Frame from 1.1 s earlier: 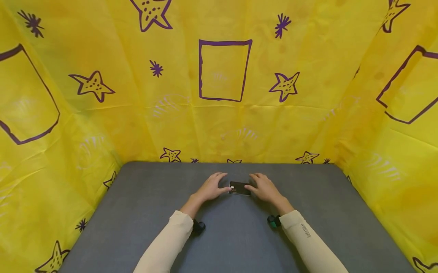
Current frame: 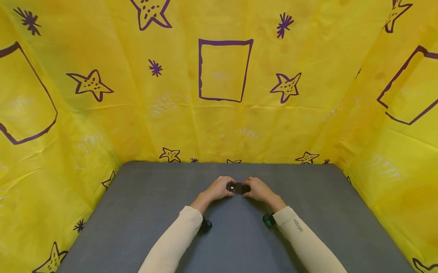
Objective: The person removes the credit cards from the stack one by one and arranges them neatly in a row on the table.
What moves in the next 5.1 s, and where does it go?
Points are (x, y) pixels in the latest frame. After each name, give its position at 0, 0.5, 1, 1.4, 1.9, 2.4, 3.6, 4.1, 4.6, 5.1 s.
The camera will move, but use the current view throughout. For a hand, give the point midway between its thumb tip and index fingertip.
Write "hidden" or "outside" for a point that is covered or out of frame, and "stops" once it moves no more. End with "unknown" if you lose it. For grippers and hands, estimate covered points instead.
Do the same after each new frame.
black credit card: (239, 188) (238, 189) (238, 188) (238, 187) (237, 188) (232, 191) (211, 200) (194, 205) (178, 211) (161, 217)
left hand: (233, 190) (232, 192) (232, 191) (232, 191) (231, 191) (225, 194) (203, 205) (186, 210) (169, 216) (155, 222)
right hand: (240, 192) (240, 193) (240, 193) (240, 192) (238, 192) (233, 195) (213, 205) (195, 210) (179, 216) (163, 222)

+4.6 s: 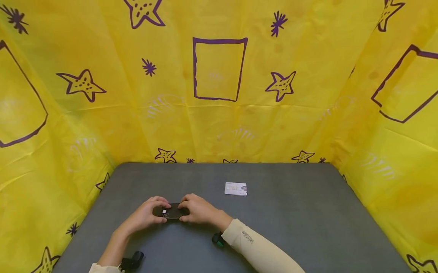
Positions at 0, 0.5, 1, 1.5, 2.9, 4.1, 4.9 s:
black credit card: (174, 212) (157, 218) (153, 223) (154, 223) (153, 220) stops
left hand: (165, 217) (151, 223) (146, 228) (146, 229) (153, 214) (203, 180) (220, 187)
right hand: (175, 217) (160, 223) (155, 228) (156, 229) (164, 215) (210, 187) (230, 183)

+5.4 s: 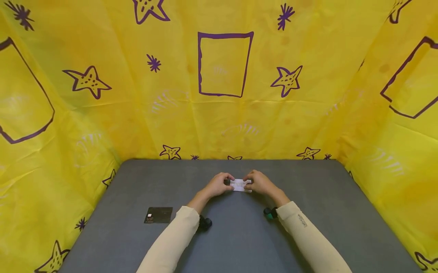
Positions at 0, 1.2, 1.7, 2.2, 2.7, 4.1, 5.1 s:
white credit card: (240, 185) (239, 185) (240, 184) (240, 185) (240, 185) (233, 187) (225, 188)
left hand: (232, 186) (235, 190) (234, 190) (235, 189) (233, 190) (226, 191) (216, 193)
right hand: (242, 186) (244, 190) (244, 190) (243, 190) (242, 191) (236, 192) (227, 194)

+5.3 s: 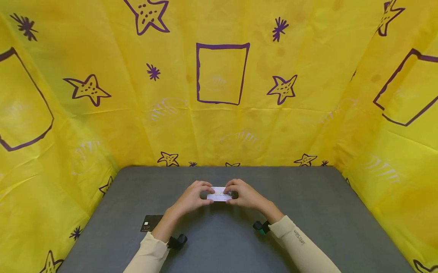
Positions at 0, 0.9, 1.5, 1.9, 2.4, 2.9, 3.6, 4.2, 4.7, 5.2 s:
white credit card: (219, 194) (206, 195) (197, 200) (193, 204) (191, 208) (186, 214) (183, 220) stops
left hand: (211, 200) (196, 202) (186, 206) (183, 210) (179, 214) (175, 219) (171, 225) (170, 226) (169, 227) (171, 220)
right hand: (223, 200) (208, 202) (199, 207) (195, 210) (193, 214) (187, 220) (185, 226) (183, 228) (182, 228) (182, 224)

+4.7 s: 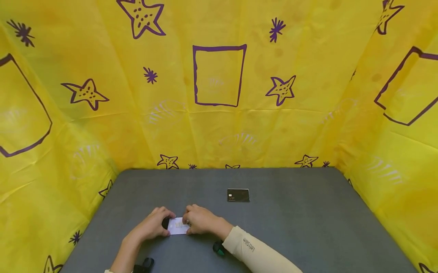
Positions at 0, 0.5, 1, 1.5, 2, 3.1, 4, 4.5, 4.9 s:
white credit card: (179, 225) (178, 227) (171, 228) stops
left hand: (169, 230) (171, 223) (180, 207) (196, 197) (208, 192) (225, 194) (232, 198) stops
right hand: (182, 232) (182, 228) (196, 210) (211, 199) (218, 191) (239, 194) (239, 199) stops

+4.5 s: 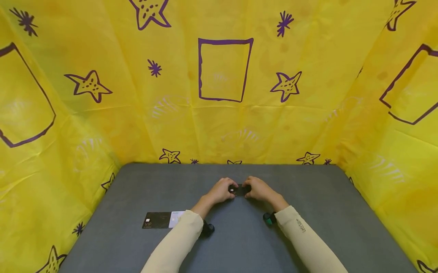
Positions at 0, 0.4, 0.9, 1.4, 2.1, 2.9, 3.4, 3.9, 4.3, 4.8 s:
black credit card: (240, 190) (240, 191) (239, 191) (238, 190) (236, 192) (235, 194) (233, 197) (226, 201) (224, 201) (218, 205)
left hand: (234, 194) (235, 193) (233, 193) (232, 192) (231, 193) (228, 195) (224, 195) (219, 198) (215, 199) (208, 203)
right hand: (241, 194) (241, 194) (240, 194) (240, 192) (238, 193) (237, 195) (233, 196) (228, 199) (224, 200) (218, 204)

